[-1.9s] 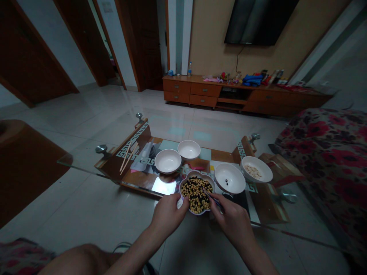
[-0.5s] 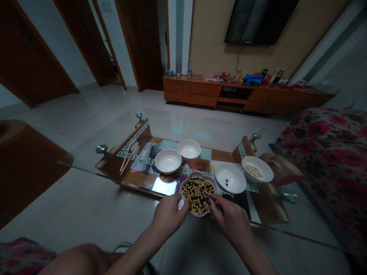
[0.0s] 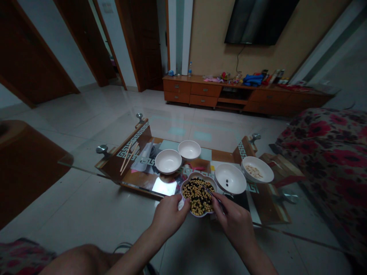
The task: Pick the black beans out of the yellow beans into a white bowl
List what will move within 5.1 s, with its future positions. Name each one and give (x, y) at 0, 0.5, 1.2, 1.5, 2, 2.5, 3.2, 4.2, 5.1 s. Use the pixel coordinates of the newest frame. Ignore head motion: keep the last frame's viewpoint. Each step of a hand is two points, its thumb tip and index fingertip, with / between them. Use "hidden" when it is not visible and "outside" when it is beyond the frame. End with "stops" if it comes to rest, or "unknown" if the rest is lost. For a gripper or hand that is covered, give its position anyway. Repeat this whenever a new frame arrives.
purple tweezers: (217, 199) (234, 189) (218, 201) (217, 202) (216, 200) (216, 200) (232, 190) (215, 201) (217, 199)
black bean: (207, 189) (219, 180) hidden hidden hidden hidden hidden hidden hidden
black bean: hidden hidden hidden hidden hidden (205, 190) (223, 176) hidden hidden
right hand: (216, 200)/(211, 193) (233, 190)/(232, 186) (215, 199)/(213, 196) (214, 200)/(211, 195) (214, 199)/(210, 194) (214, 199)/(209, 194) (230, 192)/(230, 186) (214, 201)/(209, 195) (216, 201)/(211, 192)

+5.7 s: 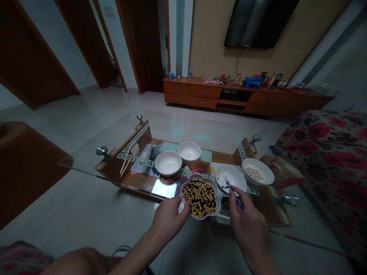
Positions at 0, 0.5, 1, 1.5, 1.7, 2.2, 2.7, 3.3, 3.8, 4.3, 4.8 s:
purple tweezers: (233, 192) (216, 204) (214, 204) (214, 204) (214, 203) (225, 196) (234, 193) (221, 202) (221, 203) (219, 201) (218, 200)
black bean: hidden hidden hidden hidden hidden (216, 182) (223, 183) (232, 183) stops
right hand: (232, 194)/(232, 188) (215, 205)/(210, 199) (214, 204)/(208, 198) (213, 204)/(208, 198) (214, 203)/(208, 198) (224, 198)/(221, 190) (233, 194)/(232, 188) (219, 200)/(215, 195) (218, 199)/(216, 197) (217, 199)/(214, 194) (217, 199)/(213, 194)

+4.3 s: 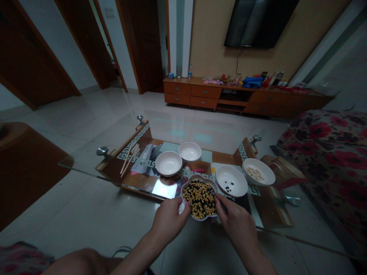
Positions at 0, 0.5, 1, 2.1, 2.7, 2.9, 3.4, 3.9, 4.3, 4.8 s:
purple tweezers: (220, 202) (219, 201) (227, 196) (212, 199) (209, 198) (208, 197) (208, 197) (207, 197) (205, 196) (212, 197)
right hand: (218, 200)/(215, 194) (218, 199)/(214, 194) (227, 197)/(224, 188) (211, 200)/(208, 194) (209, 198)/(204, 193) (209, 198)/(204, 193) (208, 198)/(204, 192) (208, 198)/(204, 193) (208, 198)/(203, 194) (213, 199)/(209, 192)

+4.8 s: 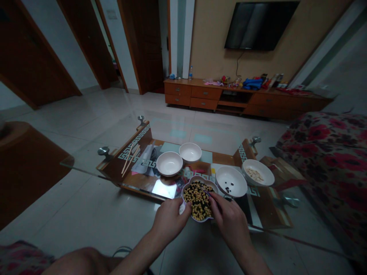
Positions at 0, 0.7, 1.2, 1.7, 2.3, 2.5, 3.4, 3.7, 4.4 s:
purple tweezers: (213, 197) (235, 190) (234, 190) (232, 194) (231, 192) (226, 195) (211, 200) (212, 200) (226, 194)
black bean: (204, 186) (226, 176) (225, 174) (222, 181) hidden hidden hidden hidden hidden
black bean: hidden hidden hidden hidden hidden hidden hidden (203, 191) (217, 180)
right hand: (214, 199)/(210, 193) (234, 193)/(235, 187) (234, 192)/(235, 187) (231, 194)/(229, 191) (231, 192)/(230, 189) (223, 196)/(221, 190) (212, 200)/(207, 195) (212, 200)/(207, 195) (224, 196)/(222, 188)

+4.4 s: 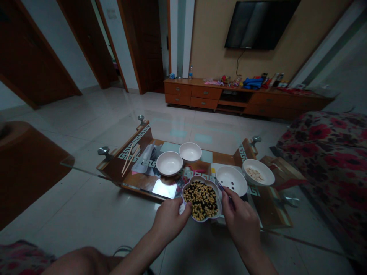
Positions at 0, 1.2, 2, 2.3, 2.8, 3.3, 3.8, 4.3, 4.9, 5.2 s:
purple tweezers: (226, 193) (214, 201) (211, 201) (210, 199) (210, 198) (210, 198) (227, 189) (225, 193) (209, 199) (209, 198)
black bean: hidden hidden hidden hidden hidden (201, 190) (218, 175) hidden hidden hidden
right hand: (224, 196)/(222, 187) (213, 202)/(208, 196) (211, 202)/(206, 196) (210, 201)/(205, 196) (209, 200)/(204, 195) (210, 201)/(204, 194) (227, 194)/(226, 185) (222, 195)/(222, 187) (209, 202)/(205, 196) (209, 201)/(205, 196)

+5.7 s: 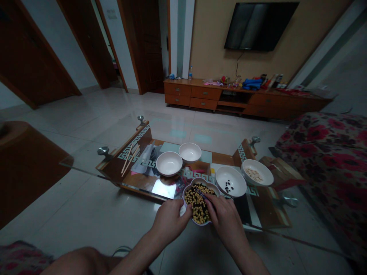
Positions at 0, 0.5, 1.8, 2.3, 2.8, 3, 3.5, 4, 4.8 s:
purple tweezers: (208, 199) (208, 198) (218, 202) (211, 204) (209, 203) (208, 204) (207, 203) (207, 203) (214, 201)
right hand: (209, 201)/(204, 195) (209, 201)/(204, 195) (216, 202)/(213, 197) (209, 202)/(206, 198) (209, 203)/(205, 199) (208, 203)/(204, 199) (207, 203)/(203, 199) (207, 202)/(203, 200) (213, 201)/(208, 194)

